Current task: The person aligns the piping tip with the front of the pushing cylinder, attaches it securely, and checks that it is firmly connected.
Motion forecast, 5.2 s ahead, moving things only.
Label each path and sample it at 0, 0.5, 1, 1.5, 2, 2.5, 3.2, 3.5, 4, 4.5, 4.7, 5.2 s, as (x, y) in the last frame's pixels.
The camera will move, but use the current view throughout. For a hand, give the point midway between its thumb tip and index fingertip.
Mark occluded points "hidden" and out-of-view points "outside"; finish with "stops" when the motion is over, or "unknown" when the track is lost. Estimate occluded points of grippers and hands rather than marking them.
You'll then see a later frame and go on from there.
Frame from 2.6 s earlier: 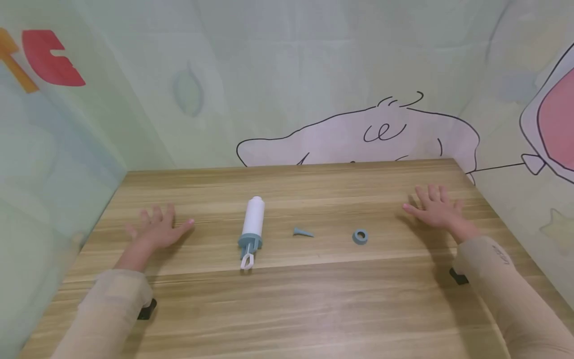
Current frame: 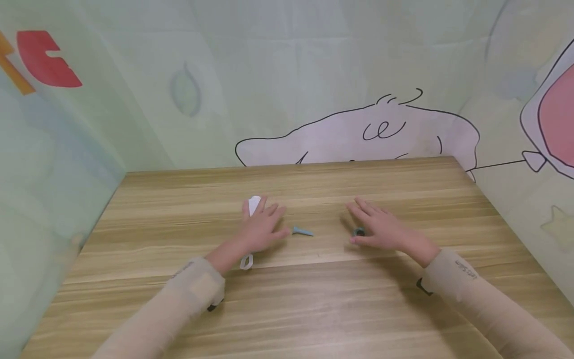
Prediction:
narrow teal piping tip: (302, 231) (302, 231) (302, 231) (302, 232) (301, 230) (297, 219) (290, 219) (291, 222) (298, 224) (306, 226) stops
teal coupler ring: (360, 234) (360, 234) (360, 234) (357, 234) (353, 233) (349, 223) (339, 219) (333, 221) (323, 224) (319, 226) (318, 227) (315, 229)
left hand: (278, 217) (284, 224) (286, 226) (286, 228) (287, 225) (280, 216) (275, 217) (275, 219) (281, 222) (289, 224) (291, 225) (295, 227)
right hand: (337, 221) (338, 226) (342, 233) (342, 236) (339, 233) (337, 224) (327, 221) (322, 222) (313, 225) (308, 227) (307, 228) (304, 231)

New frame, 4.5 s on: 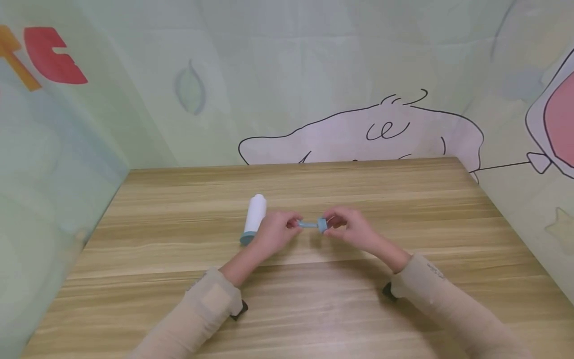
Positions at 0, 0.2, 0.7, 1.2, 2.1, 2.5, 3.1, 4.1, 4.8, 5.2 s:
narrow teal piping tip: (309, 225) (309, 226) (312, 227) (321, 229) (320, 231) (322, 230) (328, 226) (335, 223) stops
teal coupler ring: (322, 225) (321, 226) (318, 228) (315, 229) (311, 231) (312, 231) (317, 227) (323, 224) stops
left hand: (292, 223) (294, 224) (298, 226) (302, 224) (302, 224) (300, 226) (284, 224) (252, 205) (252, 203) (257, 204)
right hand: (311, 226) (310, 227) (307, 230) (305, 229) (301, 230) (301, 231) (306, 227) (312, 225) stops

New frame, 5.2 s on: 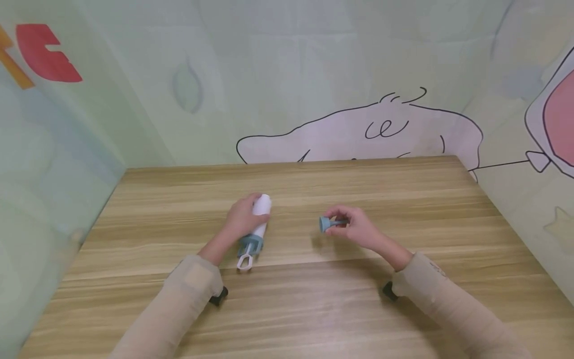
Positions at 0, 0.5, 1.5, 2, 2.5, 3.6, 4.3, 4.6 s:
white icing syringe cylinder with plunger: (257, 225) (263, 230) (273, 237) (279, 240) (279, 243) (278, 248) (279, 244) (280, 243)
narrow teal piping tip: (336, 223) (338, 221) (335, 220) (331, 223) (328, 228) stops
teal coupler ring: (325, 224) (326, 221) (324, 221) (319, 225) (316, 231) (314, 236) (315, 231) (316, 231)
left hand: (255, 204) (266, 211) (281, 225) (287, 232) stops
right hand: (314, 224) (315, 221) (312, 221) (308, 226) (305, 231) (304, 235) (304, 227) (304, 233)

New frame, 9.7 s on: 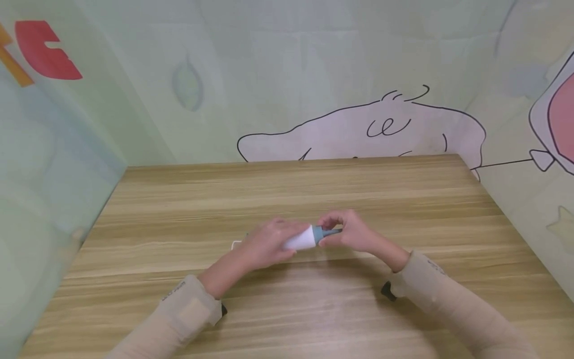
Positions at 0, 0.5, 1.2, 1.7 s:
white icing syringe cylinder with plunger: (282, 241) (281, 225) (281, 213) (281, 212)
narrow teal piping tip: (331, 232) (326, 219) (323, 210) (323, 210)
teal coupler ring: (317, 234) (314, 219) (312, 211) (313, 210)
left hand: (292, 237) (289, 223) (288, 212) (286, 211)
right hand: (306, 235) (303, 220) (300, 212) (301, 210)

